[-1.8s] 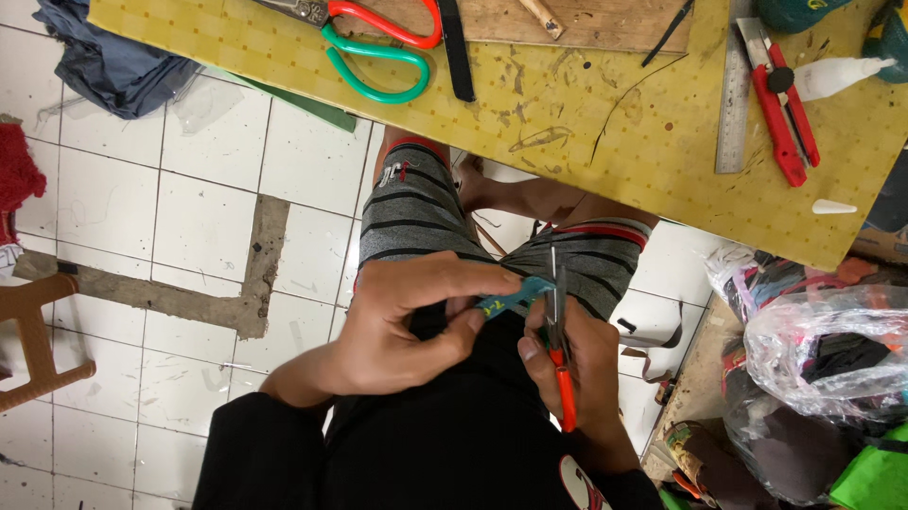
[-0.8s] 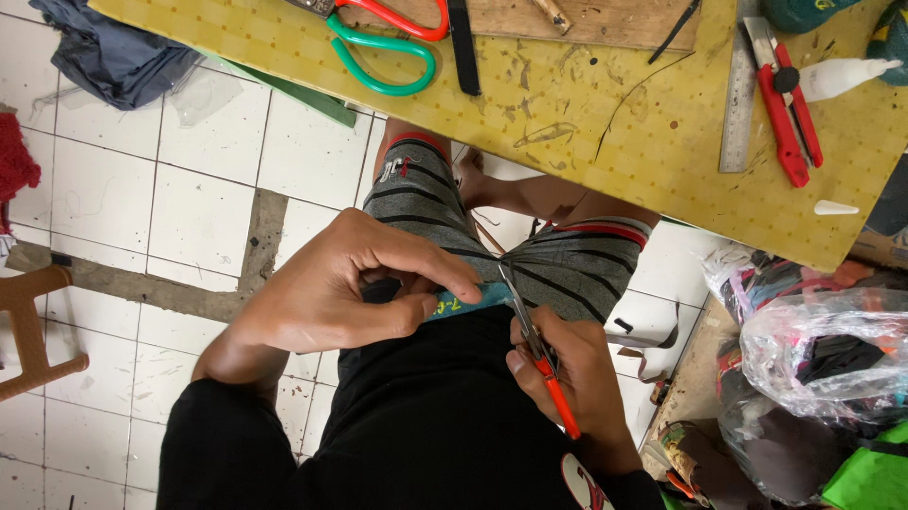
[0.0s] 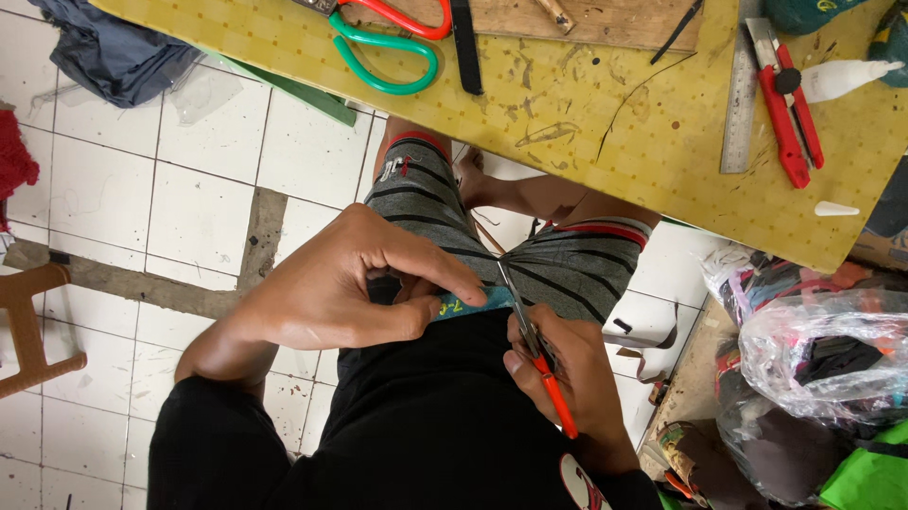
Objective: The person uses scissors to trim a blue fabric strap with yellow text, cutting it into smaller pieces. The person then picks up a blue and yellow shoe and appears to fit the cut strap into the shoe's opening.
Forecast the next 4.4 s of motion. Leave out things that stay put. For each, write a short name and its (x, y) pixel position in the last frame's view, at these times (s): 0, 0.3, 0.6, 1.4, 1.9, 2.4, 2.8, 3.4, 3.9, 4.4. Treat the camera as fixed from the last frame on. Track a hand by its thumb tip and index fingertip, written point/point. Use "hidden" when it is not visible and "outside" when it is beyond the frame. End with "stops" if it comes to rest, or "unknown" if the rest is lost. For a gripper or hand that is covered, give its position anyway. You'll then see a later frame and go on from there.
scissors with red and green handles: (536, 348) (537, 350) (537, 350) (575, 316) (624, 304) (559, 323) (534, 326) (535, 332) stops
blue strap with yellow text and black back: (457, 305) (453, 301) (445, 302) (469, 319) (480, 332) (418, 265) (403, 276) (395, 280) stops
left hand: (432, 302)/(482, 301) (428, 297)/(480, 297) (426, 293)/(475, 297) (447, 318)/(489, 316) (468, 336)/(505, 283) (500, 285)/(497, 277) (490, 305)/(489, 296) (494, 309)/(496, 300) (499, 314)/(500, 301) (501, 313)/(499, 302)
right hand: (502, 352)/(519, 355) (503, 350)/(519, 355) (506, 351)/(519, 354) (522, 337)/(531, 314) (557, 296)/(599, 290) (504, 369)/(553, 285) (473, 368)/(532, 301) (479, 380)/(535, 304) stops

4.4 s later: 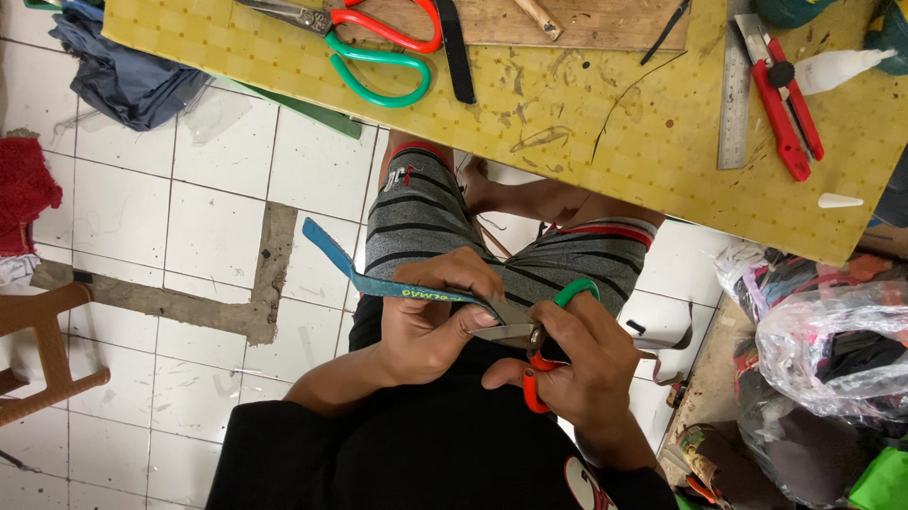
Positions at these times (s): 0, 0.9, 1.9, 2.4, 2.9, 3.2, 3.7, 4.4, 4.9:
scissors with red and green handles: (536, 337) (537, 329) (671, 182) (660, 110) (671, 101) (667, 108) (644, 193) (567, 286) (575, 299)
blue strap with yellow text and black back: (386, 288) (349, 305) (455, 154) (510, 62) (502, 60) (522, 53) (509, 83) (518, 162) (540, 200)
left hand: (494, 314)/(494, 304) (482, 300)/(478, 292) (508, 174)/(499, 222) (555, 81)/(538, 128) (537, 80)/(519, 106) (537, 86)/outside (509, 100)/(496, 29) (521, 202)/(522, 143) (535, 231)/(530, 174)
right hand: (481, 381)/(536, 312) (489, 370)/(536, 312) (622, 197)/(654, 169) (644, 154)/(675, 107) (645, 140)/(701, 85) (641, 145)/(694, 95) (601, 212)/(663, 157) (511, 323)/(580, 245) (508, 319)/(591, 255)

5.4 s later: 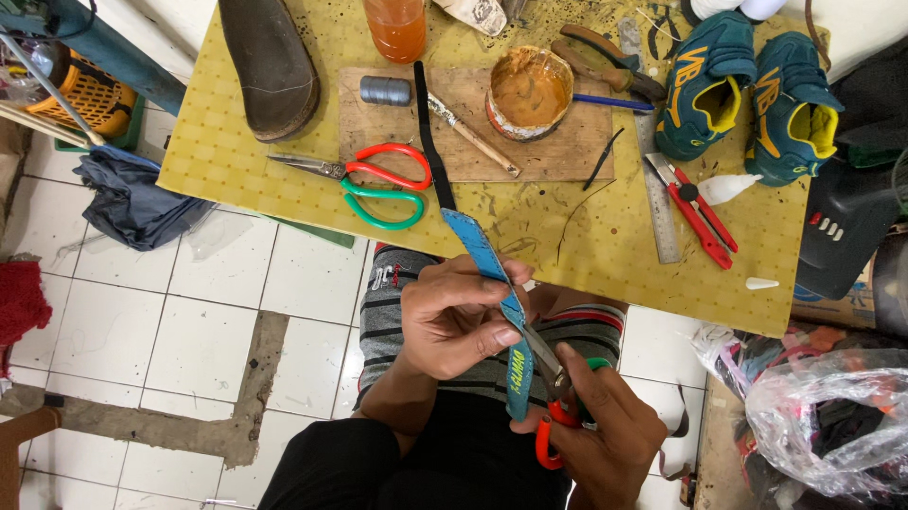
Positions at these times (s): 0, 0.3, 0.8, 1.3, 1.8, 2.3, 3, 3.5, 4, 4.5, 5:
scissors with red and green handles: (562, 385) (564, 382) (563, 384) (560, 391) (564, 392) (565, 402) (545, 413) (557, 417) (611, 259) (618, 229) (624, 232)
blue strap with yellow text and black back: (512, 306) (517, 313) (511, 308) (515, 321) (522, 322) (493, 280) (503, 275) (489, 271) (539, 257) (605, 248) (579, 283)
left hand: (514, 335)/(501, 292) (519, 337)/(508, 301) (510, 314)/(499, 295) (520, 331)/(505, 318) (526, 335)/(510, 320) (511, 318)/(461, 239) (512, 342)/(486, 225) (508, 331)/(460, 225) (551, 274)/(561, 275) (588, 298)/(616, 302) (585, 268)/(550, 191)
right hand: (510, 403)/(567, 349) (521, 399)/(571, 347) (511, 414)/(569, 345) (515, 407)/(569, 350) (535, 408)/(574, 350) (558, 460)/(543, 353) (514, 470)/(538, 366) (515, 456)/(548, 368) (602, 280)/(626, 248) (627, 287)/(633, 247) (570, 341)/(572, 328)

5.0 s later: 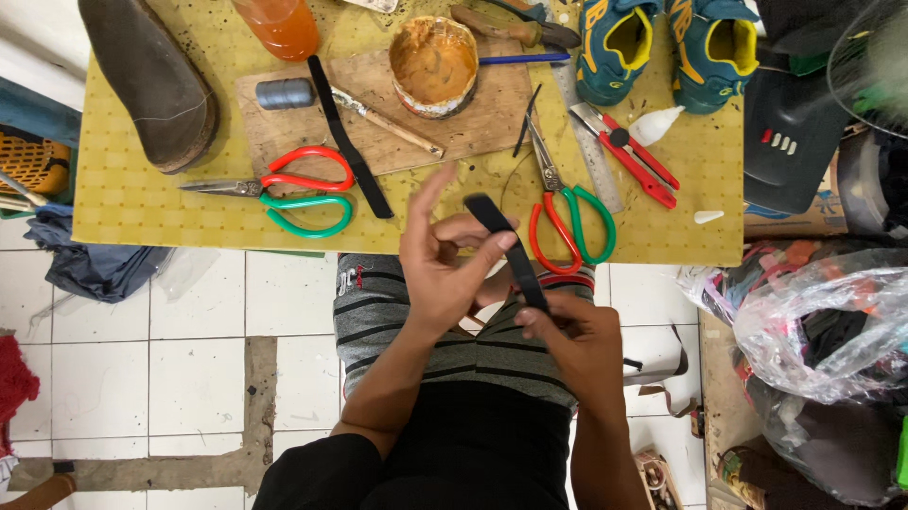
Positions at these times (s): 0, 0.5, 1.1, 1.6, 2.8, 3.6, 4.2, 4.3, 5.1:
blue strap with yellow text and black back: (514, 252) (585, 274) (609, 272) (598, 270) (618, 279) (592, 311) (576, 316) (574, 314) (558, 316)
blue strap with yellow text and black back: (342, 139) (342, 139) (342, 139) (342, 139) (342, 139) (342, 139) (331, 142) (324, 136) (421, 199)
left hand: (510, 237)/(456, 164) (577, 285)/(584, 247) (590, 290)/(605, 253) (593, 294)/(607, 246) (585, 292)/(610, 252) (358, 209)/(373, 189) (315, 159)/(328, 121) (307, 150)/(321, 116) (442, 223)/(441, 231)
right hand: (523, 311)/(523, 297) (593, 274)/(589, 262) (600, 279)/(592, 257) (596, 271)/(588, 250) (641, 281)/(627, 281) (613, 314)/(600, 316) (595, 320)/(590, 324) (592, 319)/(586, 322) (577, 320)/(570, 323)

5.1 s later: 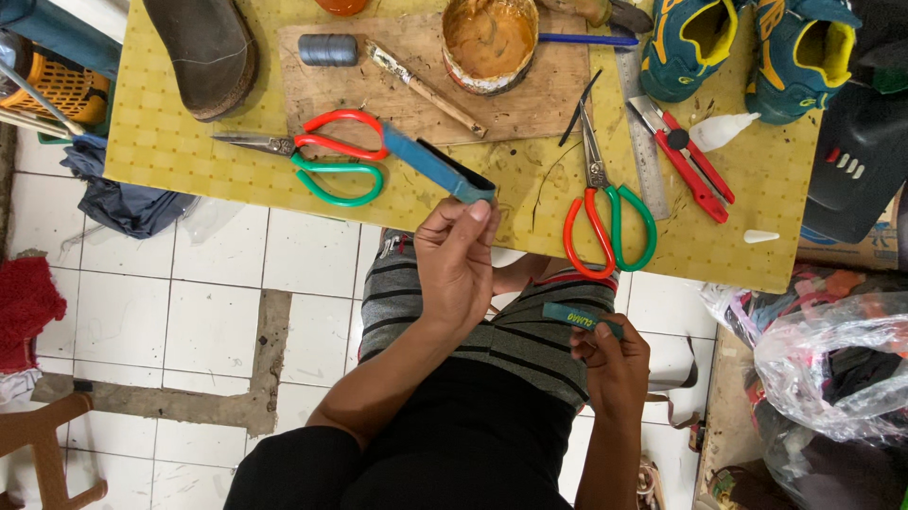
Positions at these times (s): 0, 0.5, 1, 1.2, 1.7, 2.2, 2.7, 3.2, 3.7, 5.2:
blue strap with yellow text and black back: (582, 319) (590, 320) (578, 320) (583, 318) (570, 310) (554, 296) (609, 314) (607, 301) (615, 323) (598, 391)
blue strap with yellow text and black back: (461, 181) (544, 322) (530, 322) (529, 302) (442, 184) (351, 90) (355, 91) (367, 108) (363, 96) (363, 96)
left hand: (479, 210)/(478, 218) (539, 283)/(539, 294) (526, 275)/(528, 298) (519, 268)/(524, 283) (396, 155)/(409, 157) (346, 110)/(350, 107) (349, 118)/(358, 112) (354, 125)/(362, 115) (375, 142)/(379, 122) unknown
right hand: (601, 326)/(593, 328) (602, 329)/(590, 331) (597, 329)/(586, 333) (603, 330)/(591, 334) (574, 337)/(582, 321) (606, 332)/(613, 331) (641, 331)/(676, 322) (628, 320)/(665, 315) (603, 328)/(626, 329) (599, 383)/(601, 377)

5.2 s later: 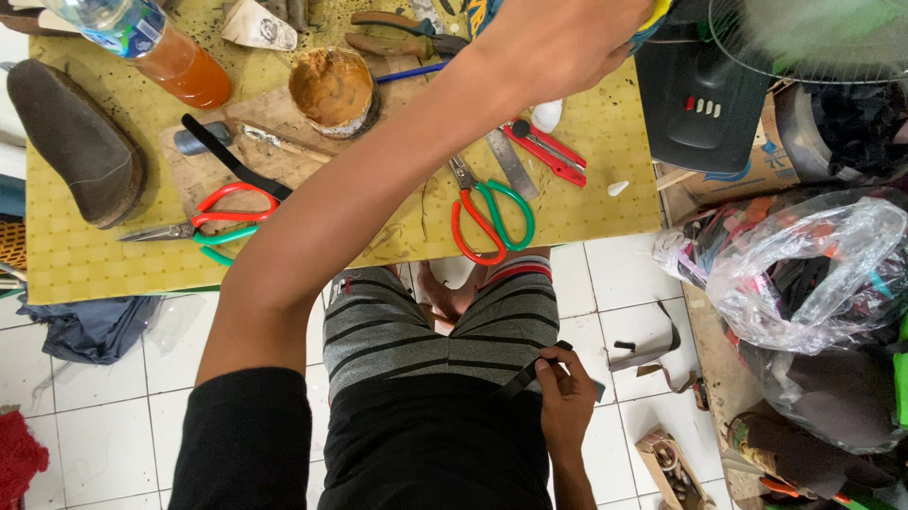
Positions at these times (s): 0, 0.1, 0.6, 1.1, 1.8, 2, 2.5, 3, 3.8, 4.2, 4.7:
blue strap with yellow text and black back: (536, 368) (535, 367) (514, 364) (491, 369) (453, 379) (498, 336) (455, 193) (433, 126) stops
blue and yellow shoe: hidden (629, 28) (323, 220) (382, 291) (360, 299) (370, 286) (372, 254) (433, 199) (401, 184) (365, 193) (348, 183)
right hand: (541, 362)/(541, 356) (539, 360)/(539, 354) (516, 360)/(511, 356) (439, 320)/(431, 320) (425, 284)/(425, 288) (449, 235)/(454, 255) (434, 163)/(436, 132) (425, 214)/(469, 138) (386, 174)/(379, 175) (346, 180)/(333, 171) (332, 186)/(325, 193)

